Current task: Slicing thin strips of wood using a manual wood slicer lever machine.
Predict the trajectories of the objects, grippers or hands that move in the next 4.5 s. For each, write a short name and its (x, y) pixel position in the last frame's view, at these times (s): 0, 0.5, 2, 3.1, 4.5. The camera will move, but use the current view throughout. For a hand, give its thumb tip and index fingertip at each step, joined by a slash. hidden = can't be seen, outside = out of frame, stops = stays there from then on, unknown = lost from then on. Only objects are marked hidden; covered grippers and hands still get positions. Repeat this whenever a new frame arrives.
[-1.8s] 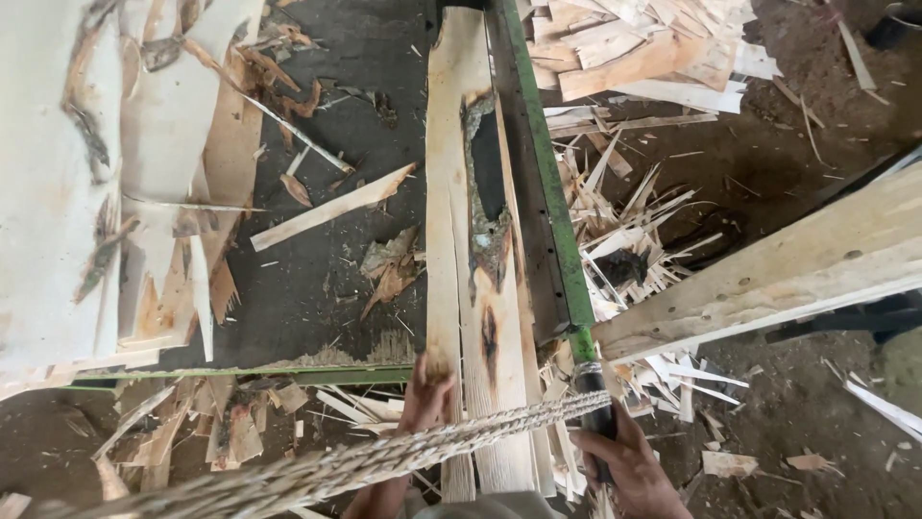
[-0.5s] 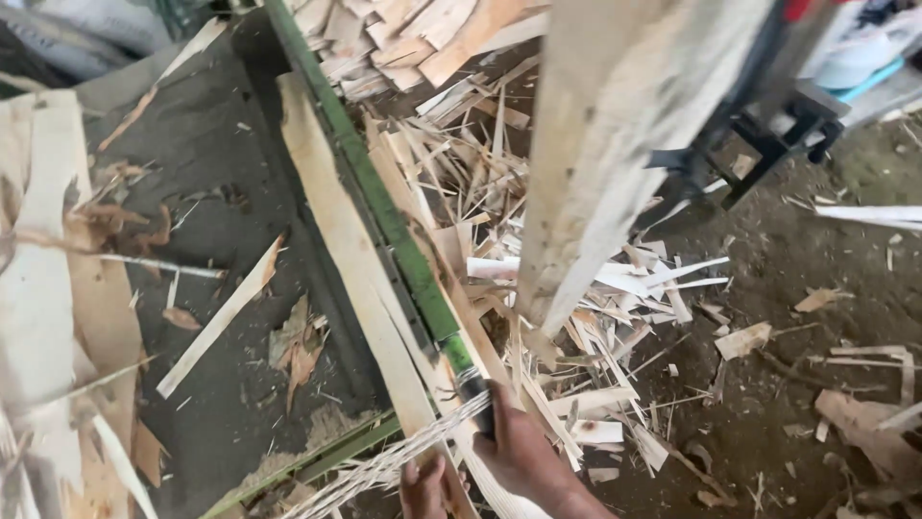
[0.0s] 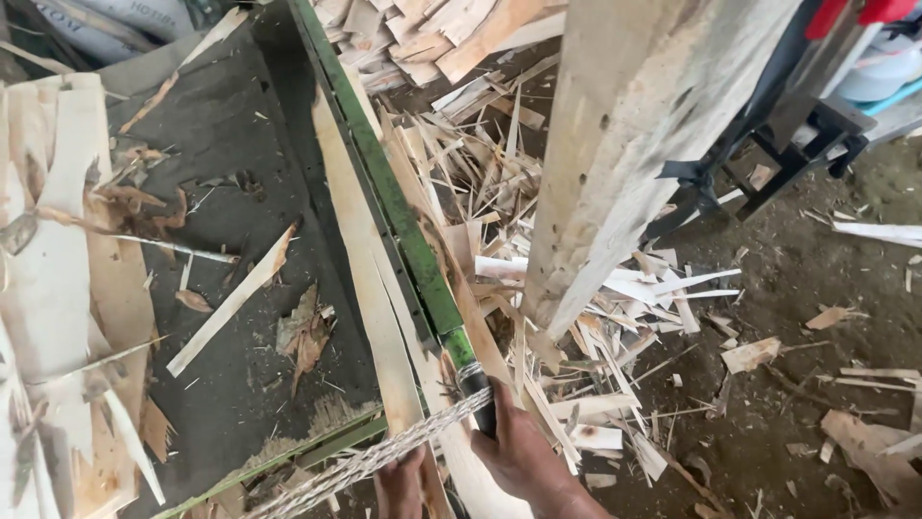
green slicer lever with black handle: (392, 213) (374, 226) (398, 215) (385, 215) (376, 213)
long pale veneer strip with split end: (375, 296) (379, 308) (385, 304) (393, 290) (383, 285)
veneer piece with dark bark knot: (449, 274) (442, 273) (458, 294) (434, 308) (396, 301)
left hand: (421, 447)/(414, 432) (448, 469)/(433, 452) (438, 454)/(427, 441) (443, 412)/(435, 401) (432, 377)/(439, 375)
right hand: (479, 434)/(491, 382) (478, 444)/(485, 387) (469, 410)/(482, 365) (465, 412)/(475, 363) (467, 406)/(478, 350)

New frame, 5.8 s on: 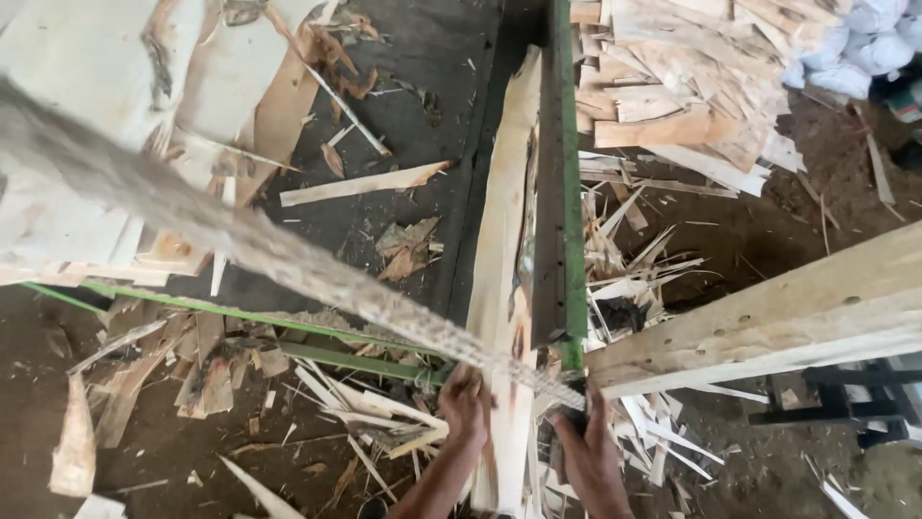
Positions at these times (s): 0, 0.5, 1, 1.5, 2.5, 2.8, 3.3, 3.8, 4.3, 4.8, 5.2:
green slicer lever with black handle: (569, 209) (573, 196) (570, 206) (578, 212) (578, 231) stops
long pale veneer strip with split end: (496, 267) (503, 230) (500, 230) (498, 230) (470, 254) (388, 221) (397, 190) stops
veneer piece with dark bark knot: (521, 281) (524, 251) (526, 251) (525, 246) (522, 261) stops
left hand: (474, 374)/(472, 361) (486, 295)/(490, 296) (476, 297)/(475, 283) (481, 299)/(469, 290) (442, 393)/(441, 390) (371, 352)/(323, 322) (493, 304)/(478, 276) (500, 298)/(476, 273) stops
right hand: (555, 411)/(592, 377) (561, 397)/(595, 362) (562, 395)/(591, 362) (566, 389)/(580, 351) (445, 465)/(458, 424) (451, 451)/(452, 423) (494, 430)/(508, 425) (507, 391)/(518, 376) (504, 388)/(504, 392) (505, 385)/(507, 388) (512, 350)/(508, 358)

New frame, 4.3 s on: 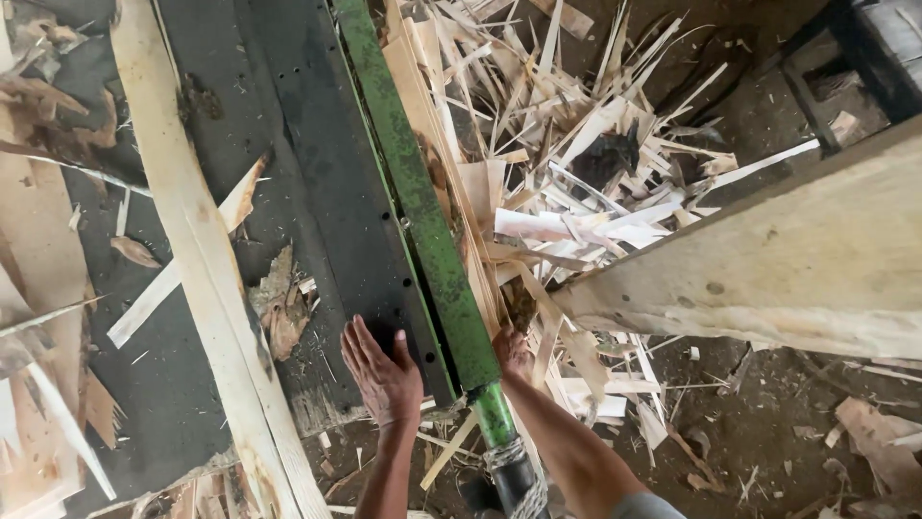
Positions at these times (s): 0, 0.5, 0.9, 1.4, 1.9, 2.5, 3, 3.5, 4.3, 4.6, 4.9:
veneer piece with dark bark knot: (439, 180) (439, 180) (439, 180) (439, 180) (439, 180) (439, 180) (439, 180) (439, 180) (442, 57) (58, 122) (64, 341)
left hand: (400, 329)/(353, 316) (400, 327)/(354, 314) (407, 327)/(361, 311) (408, 321)/(363, 304) (407, 307)/(368, 287) (406, 313)/(366, 291) (405, 310)/(361, 286) (409, 305)/(364, 286) (421, 302)/(379, 283) (430, 307)/(389, 289) (432, 321)/(393, 283)
right hand: (503, 330)/(506, 331) (502, 328)/(507, 326) (492, 284)/(494, 291) (475, 258)/(477, 265) (488, 271)/(491, 275) (492, 271)/(495, 270) (462, 255)/(466, 253) (463, 263)/(467, 257) (447, 123)/(483, 79) (57, 151)/(34, 102) (86, 339)/(100, 326)

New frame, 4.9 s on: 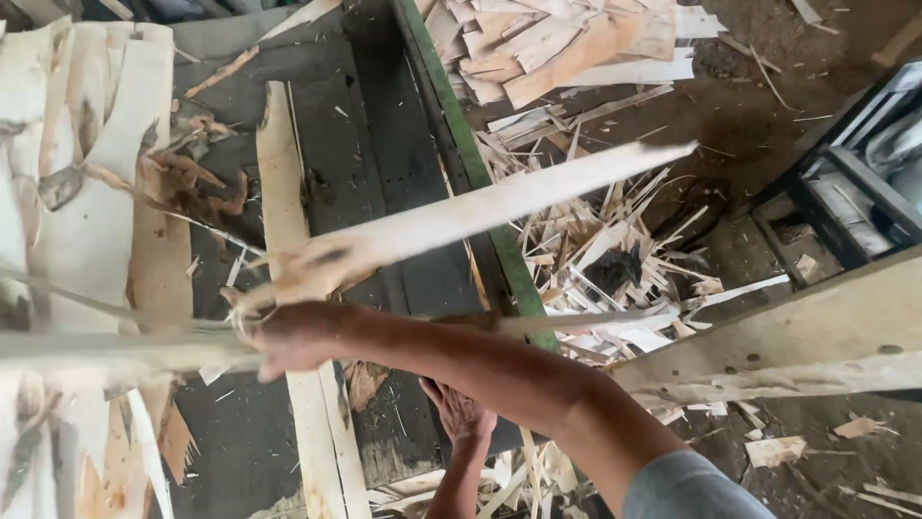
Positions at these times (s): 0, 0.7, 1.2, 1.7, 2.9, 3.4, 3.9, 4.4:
veneer piece with dark bark knot: (230, 346) (344, 368) stops
narrow veneer strip with brown tip: hidden hidden (498, 214) (492, 225) (318, 183) stops
left hand: (495, 387)/(462, 348) (476, 378)/(468, 368) (471, 369)/(460, 361) (456, 366)/(445, 355) (448, 375)/(424, 354) (476, 407)/(447, 361) (476, 404)/(434, 369) (459, 383)/(441, 359)
right hand: (262, 345)/(266, 337) (457, 216)/(460, 194) (536, 274)/(532, 270) (515, 252)/(524, 241) (573, 398)/(561, 377) (492, 434)/(515, 409) (487, 426)/(491, 404) (535, 447)/(537, 429)

